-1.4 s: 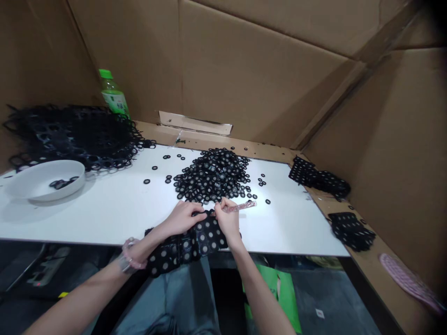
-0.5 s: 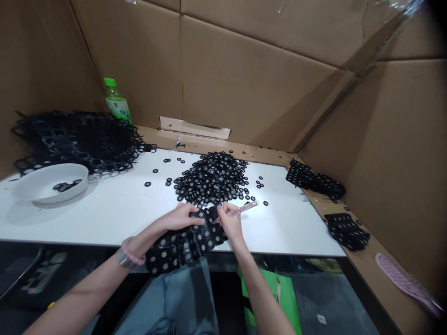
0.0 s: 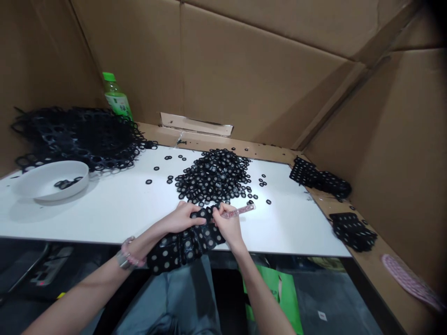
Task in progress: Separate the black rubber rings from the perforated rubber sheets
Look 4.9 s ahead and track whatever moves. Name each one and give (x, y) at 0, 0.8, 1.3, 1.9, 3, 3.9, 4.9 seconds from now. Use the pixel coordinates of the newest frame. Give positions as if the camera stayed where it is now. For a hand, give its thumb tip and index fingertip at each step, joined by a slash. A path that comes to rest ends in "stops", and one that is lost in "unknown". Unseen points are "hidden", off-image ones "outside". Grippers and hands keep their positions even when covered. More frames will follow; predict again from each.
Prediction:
black perforated rubber sheet: (188, 244) (193, 240) (191, 224) (197, 228) (196, 229) (186, 225) (195, 240)
left hand: (208, 220)/(194, 223) (210, 230)/(207, 211) (198, 234)/(204, 230) (194, 228)/(205, 229) (196, 230)/(207, 227) (207, 236)/(206, 242) (208, 245)/(206, 232)
right hand: (215, 209)/(222, 219) (221, 203)/(228, 215) (219, 204)/(228, 217) (218, 210)/(226, 218) (219, 208)/(225, 217) (218, 218)/(225, 226) (222, 209)/(230, 220)

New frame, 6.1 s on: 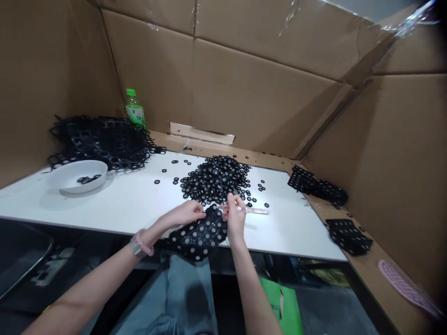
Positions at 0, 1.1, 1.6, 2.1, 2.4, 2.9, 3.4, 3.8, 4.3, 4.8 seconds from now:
pink patterned tweezers: (246, 209) (229, 210) (239, 215) (240, 215) (241, 216) (237, 213) (229, 213) (244, 220) stops
left hand: (208, 215)/(200, 220) (205, 212)/(199, 219) (202, 221)/(197, 217) (210, 219)/(208, 208) (210, 227)/(212, 213) (205, 217)/(205, 202) (206, 216)/(203, 204) (208, 216)/(204, 203) (208, 222)/(207, 199) (211, 223)/(208, 200)
right hand: (228, 196)/(228, 208) (212, 209)/(217, 215) (221, 206)/(225, 218) (221, 208)/(226, 219) (223, 208)/(228, 219) (219, 210)/(223, 218) (213, 212)/(218, 220) (224, 207)/(228, 219) (223, 210)/(228, 222) (222, 214)/(227, 223)

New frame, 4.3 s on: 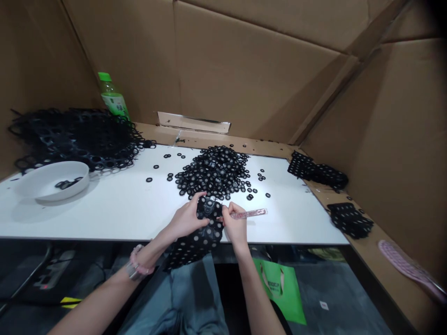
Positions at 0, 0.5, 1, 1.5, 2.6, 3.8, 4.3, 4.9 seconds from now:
black perforated rubber sheet: (198, 237) (199, 240) (197, 239) (199, 234) (212, 257) (207, 224) stops
pink patterned tweezers: (246, 214) (244, 214) (234, 219) (273, 241) (269, 222) (218, 196) (211, 201) (212, 199)
left hand: (208, 220)/(206, 195) (211, 220)/(207, 196) (210, 217)/(206, 200) (205, 213)/(196, 195) (198, 228)/(204, 228) (187, 209)/(183, 218) (187, 209)/(188, 215) (178, 214)/(179, 219)
right hand: (224, 206)/(230, 218) (223, 209)/(229, 219) (217, 213)/(223, 222) (265, 217)/(242, 219) (228, 223)/(235, 213) (197, 198)/(205, 204) (193, 201)/(200, 208) (188, 201)/(195, 206)

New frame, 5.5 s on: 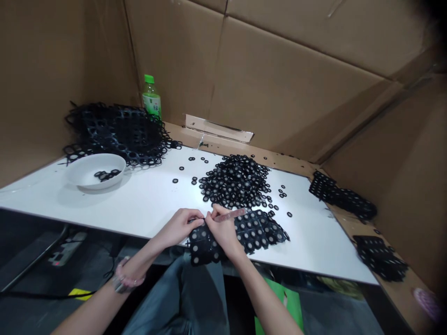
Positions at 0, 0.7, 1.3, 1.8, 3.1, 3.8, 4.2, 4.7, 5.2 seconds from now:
pink patterned tweezers: (228, 216) (246, 208) (233, 210) (247, 213) (240, 217) (254, 217) (255, 216) (245, 219) (242, 222)
left hand: (203, 221)/(205, 225) (202, 222)/(203, 207) (200, 219)/(197, 206) (202, 217)/(201, 203) (211, 221)/(207, 224) (209, 223)/(207, 218) (200, 239)/(201, 225) (199, 224)/(202, 208) (205, 225)/(203, 204)
right hand: (210, 213)/(217, 222) (223, 202)/(230, 210) (212, 212)/(218, 219) (223, 209)/(230, 216) (218, 213)/(226, 223) (234, 204)/(241, 216) (233, 204)/(240, 216) (229, 204)/(226, 218) (218, 215)/(226, 225)

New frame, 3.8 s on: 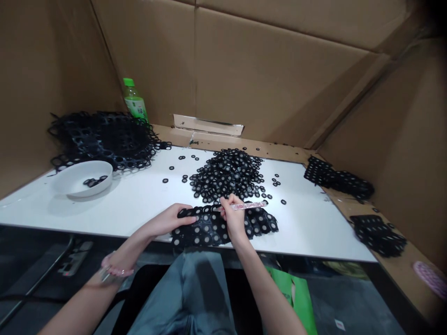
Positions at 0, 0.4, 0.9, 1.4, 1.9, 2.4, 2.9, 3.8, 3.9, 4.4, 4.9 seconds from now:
pink patterned tweezers: (243, 207) (243, 206) (233, 209) (231, 213) (239, 214) (237, 216) (235, 216) (227, 219) (225, 219) (211, 196) (205, 197)
left hand: (199, 217)/(198, 213) (189, 234)/(191, 220) (188, 219)/(192, 204) (194, 220)/(193, 200) (194, 219)/(192, 199) (191, 218)/(190, 199) (190, 219)/(188, 201) (180, 229)/(179, 206) (178, 225)/(178, 208) (179, 205)/(177, 209) (176, 205)/(173, 212)
right hand: (222, 197)/(231, 207) (221, 196)/(229, 208) (216, 196)/(214, 210) (207, 209)/(215, 217) (214, 208)/(222, 217) (215, 213)/(222, 222) (213, 213)/(220, 222) (200, 217)/(209, 225) (199, 217)/(208, 225) (193, 188)/(196, 198) (186, 197)/(190, 203)

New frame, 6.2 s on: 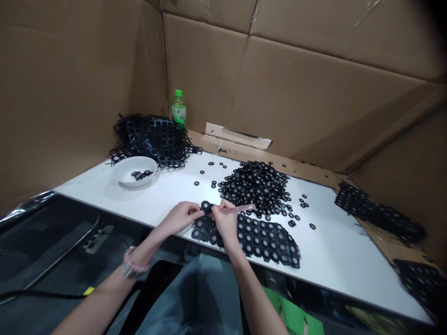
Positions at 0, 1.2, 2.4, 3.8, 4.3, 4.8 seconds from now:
black perforated rubber sheet: (247, 236) (247, 236) (246, 236) (249, 236) (245, 235) (309, 217)
pink patterned tweezers: (237, 209) (244, 212) (235, 215) (225, 223) (287, 241) (320, 243)
left hand: (203, 212)/(196, 221) (203, 223)/(190, 229) (201, 219)/(190, 229) (199, 227)/(188, 237) (208, 222)/(203, 230) (308, 172)/(297, 185)
right hand: (215, 207)/(220, 214) (224, 205)/(230, 214) (212, 213)/(217, 222) (207, 222)/(213, 230) (266, 214)/(261, 225) (326, 233)/(315, 228)

